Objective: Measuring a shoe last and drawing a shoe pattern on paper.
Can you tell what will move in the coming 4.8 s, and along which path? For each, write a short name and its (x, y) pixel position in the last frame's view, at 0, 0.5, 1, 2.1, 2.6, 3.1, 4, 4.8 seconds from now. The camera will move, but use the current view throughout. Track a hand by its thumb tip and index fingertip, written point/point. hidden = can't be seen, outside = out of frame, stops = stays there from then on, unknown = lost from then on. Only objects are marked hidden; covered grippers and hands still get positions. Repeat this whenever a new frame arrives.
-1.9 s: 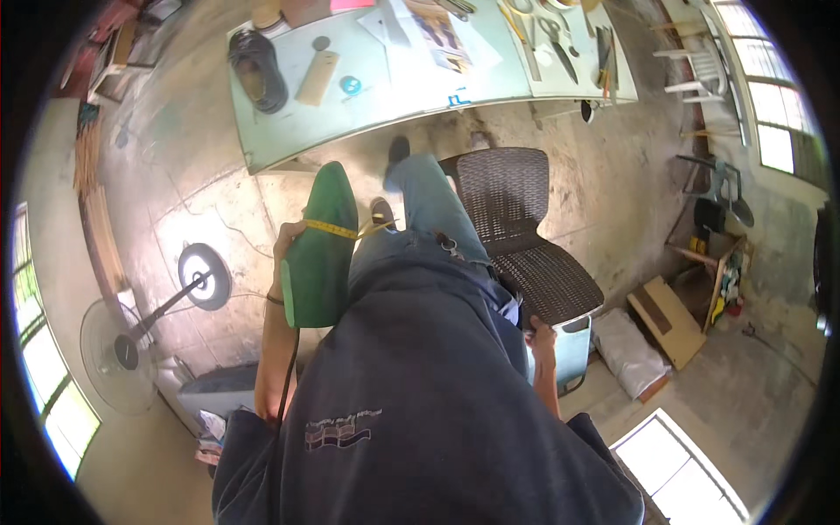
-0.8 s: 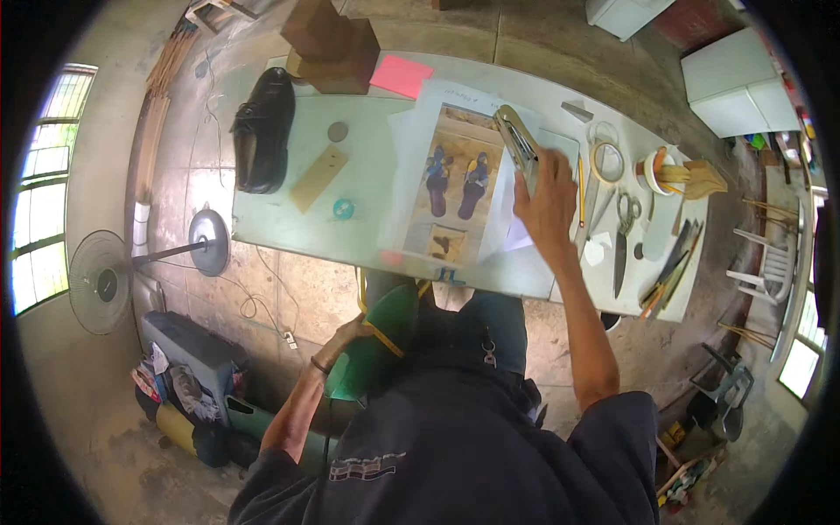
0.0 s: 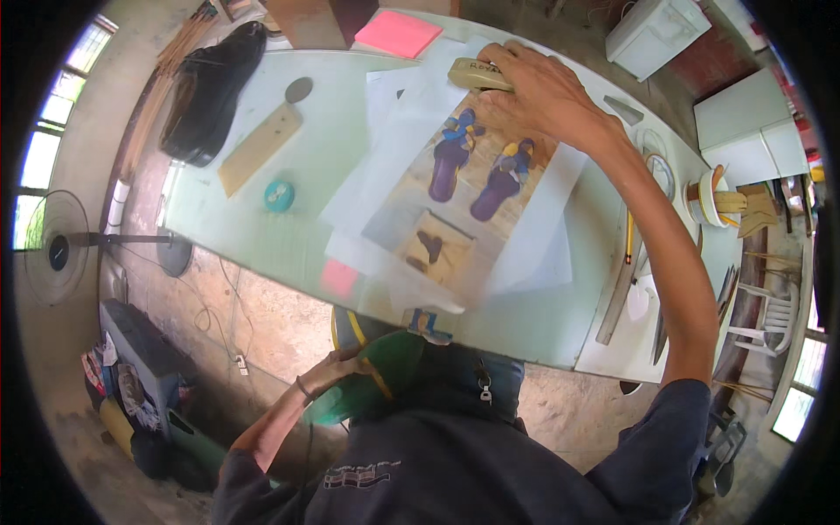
green shoe last: (367, 377) (343, 395) (343, 386) (362, 389) (355, 383) (344, 393) (331, 404) (373, 357)
yellow measuring tape: (374, 374) (355, 394) (349, 387) (371, 386) (357, 388) (351, 400) (343, 413) (778, 281)
beige stapler: (480, 75) (499, 100) stops
tan rectangular block: (260, 150) (260, 150) (260, 150) (265, 153) (503, 79) (374, 267) (382, 278) (382, 278)
sandal photo printout: (466, 184) (481, 194) (496, 211) stops
left hand: (369, 367)/(376, 345) (337, 385)/(351, 357) (327, 367)/(350, 357) (342, 376)/(362, 350) (343, 380)/(367, 358) (323, 387)/(349, 354) (296, 360)/(358, 334) (292, 344)/(433, 330)
right hand: (494, 98)/(498, 73) (473, 289)/(473, 270) (608, 260)/(612, 246) (321, 125)/(292, 111) (527, 112)/(542, 68) (391, 302)/(404, 276) (388, 417)/(379, 403) unknown

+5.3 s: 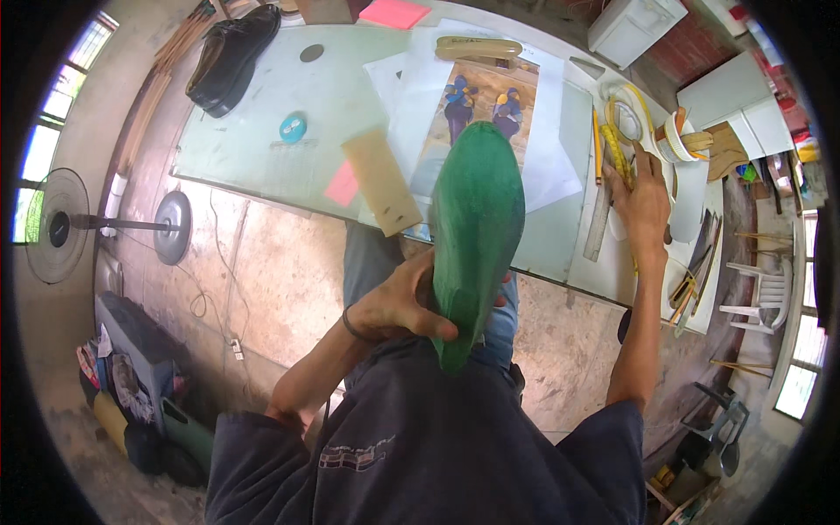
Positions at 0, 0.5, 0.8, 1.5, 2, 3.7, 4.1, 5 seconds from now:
green shoe last: (475, 236) (475, 240) (480, 241) (477, 240) (459, 246) (308, 306) (324, 334) (232, 119)
yellow measuring tape: (619, 147) (622, 198) stops
left hand: (455, 340)/(495, 255) (439, 353)/(487, 266) (442, 349)/(491, 264) (437, 351)/(488, 267) (404, 350)/(471, 268) (268, 342)/(329, 306) (298, 351)/(328, 325) (236, 93)/(246, 97)
right hand: (617, 165)/(638, 144) (564, 273)/(577, 245) (533, 272)/(537, 257) (531, 275)/(534, 261) (548, 276)/(554, 259) unknown

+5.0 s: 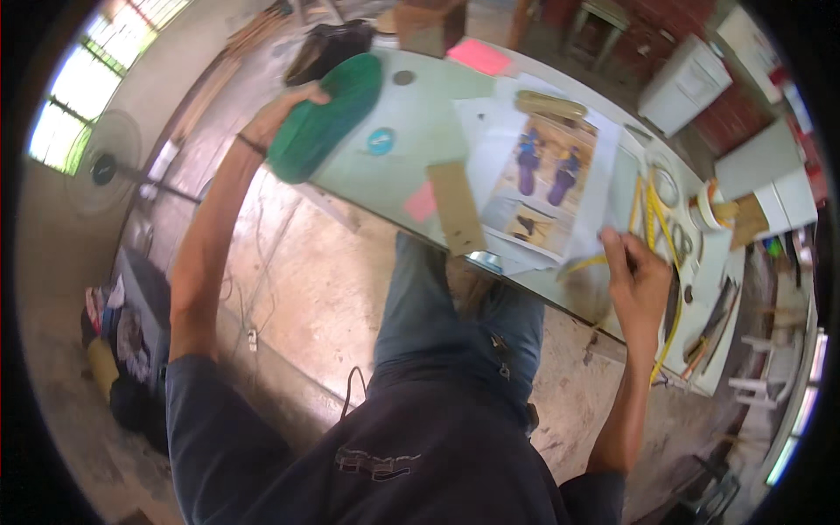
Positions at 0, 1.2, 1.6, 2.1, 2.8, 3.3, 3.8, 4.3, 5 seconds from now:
yellow measuring tape: (588, 264) (595, 275) (595, 272) (610, 302) (622, 284) stops
beige stapler: (550, 105) (538, 104) (565, 103) (650, 175) (657, 179) stops
tan rectangular block: (455, 207) (440, 141) (428, 122) stops
sandal photo printout: (543, 177) (543, 177) (543, 177) (543, 177) (555, 173) (565, 178) (663, 197) (688, 241) (705, 255)
paper with sole outline: hidden hidden hidden hidden (482, 216) (482, 216) (482, 216) (547, 191) (577, 206)
left hand: (333, 93)/(339, 100) (443, 166)/(444, 98) (534, 187)/(508, 132) (534, 197)/(505, 128) (519, 147)/(527, 122) (535, 162)/(538, 130) (649, 316)/(669, 272) (602, 296)/(614, 259) (599, 268)/(613, 266)
right hand: (608, 236)/(611, 238) (561, 122)/(560, 107) (578, 122)/(584, 105) (657, 191)/(669, 184) (570, 213)/(568, 203) (580, 199)/(572, 189) (679, 195)/(676, 197) (727, 219)/(725, 213) (744, 226)/(736, 210)

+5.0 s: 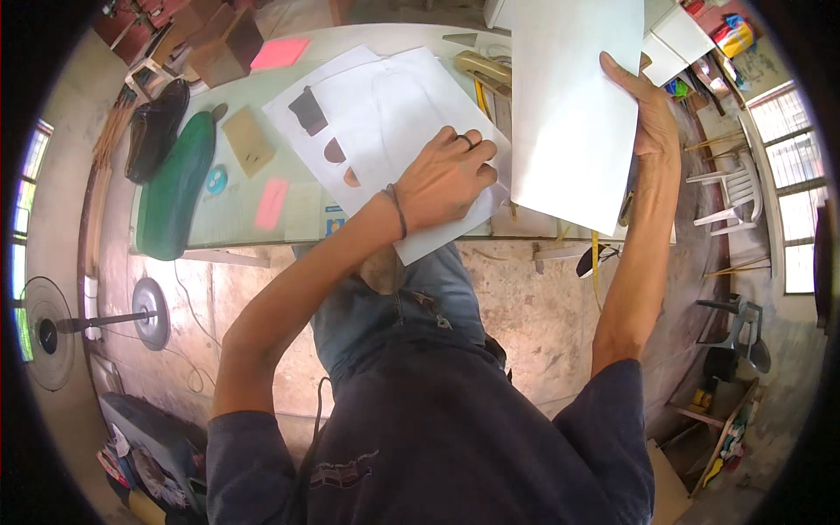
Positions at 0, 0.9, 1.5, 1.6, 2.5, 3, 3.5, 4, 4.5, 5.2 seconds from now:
tan rectangular block: (247, 140) (247, 140) (247, 140) (247, 140) (247, 140) (247, 140) (247, 140) (280, 93) (315, 53) (301, 77)
sandal photo printout: (575, 112) (577, 103) (717, 20) (696, 28) (457, 171) (385, 227) hidden hidden hidden hidden
paper with sole outline: (413, 138) (425, 150) (544, 14) (505, 36) (564, 133) (371, 121) (371, 131) (375, 131) (367, 147) (364, 136)
brown boot printout: (315, 131) (315, 131) (315, 131) (315, 131) (363, 136) hidden hidden hidden hidden hidden
left hand: (469, 182)/(485, 173) (496, 173)/(508, 163) unknown
right hand: (602, 62)/(591, 54) (602, 58)/(582, 60) outside (674, 7)/outside (601, 120)/(601, 109) (402, 82)/(414, 76) (398, 92)/(407, 80) (410, 87)/(436, 82) (407, 105)/(424, 93) (443, 91)/(468, 86)

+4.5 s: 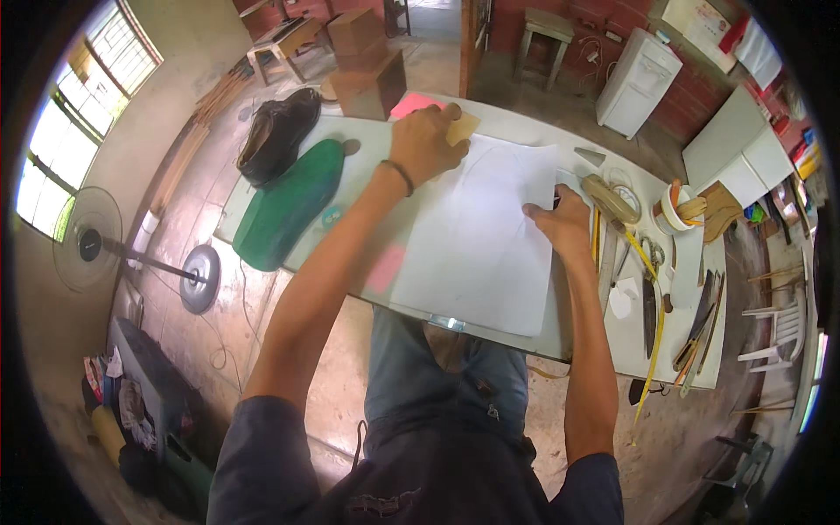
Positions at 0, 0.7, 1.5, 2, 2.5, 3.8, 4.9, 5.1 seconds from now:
yellow measuring tape: (595, 243) hidden hidden (469, 401) (429, 303) (456, 279) (442, 364) (447, 325)
tan rectangular block: (461, 127) (448, 143) stops
left hand: (458, 142)/(451, 119) outside (440, 293)/(439, 273) (423, 352)/(446, 333) (416, 280)/(408, 282) (400, 266)/(430, 244) (441, 236)/(465, 219) (440, 237)/(466, 221)
right hand: (528, 207)/(545, 198) (566, 209)/(587, 207) (474, 363)/(475, 361) (462, 369)/(463, 367) (448, 293)/(441, 293) (465, 253)/(453, 257) (432, 521)/(429, 520) (427, 520)/(436, 515)

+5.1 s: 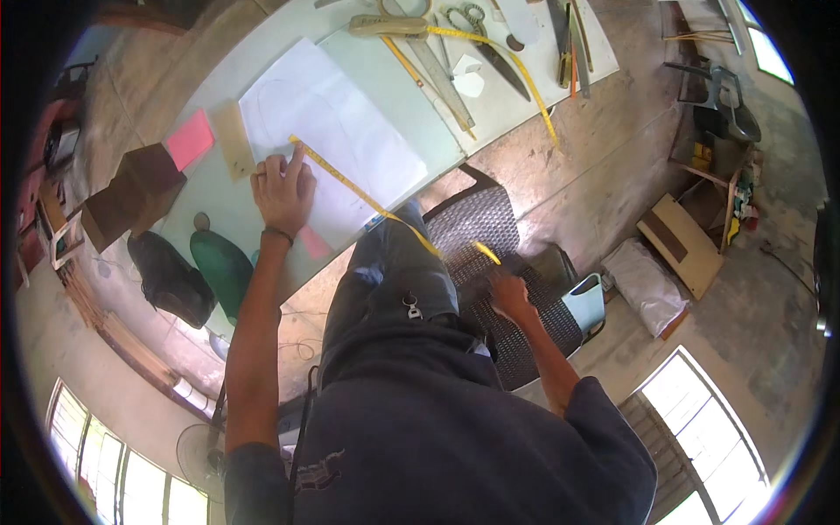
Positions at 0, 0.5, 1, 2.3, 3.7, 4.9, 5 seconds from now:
yellow measuring tape: (374, 203) (317, 165) (309, 157) (327, 153) (328, 154) stops
left hand: (305, 171)/(306, 146) (302, 168)/(302, 144) (300, 170)/(300, 146) (280, 129)/(276, 101) (281, 130)/(274, 97) (275, 146)/(269, 119) (278, 147)/(273, 121)
right hand: (495, 294)/(496, 286) (324, 184)/(327, 168) (322, 173)/(332, 175) (299, 118)/(299, 130) (299, 113)/(298, 128) (308, 129)/(306, 144) (305, 129)/(304, 145)

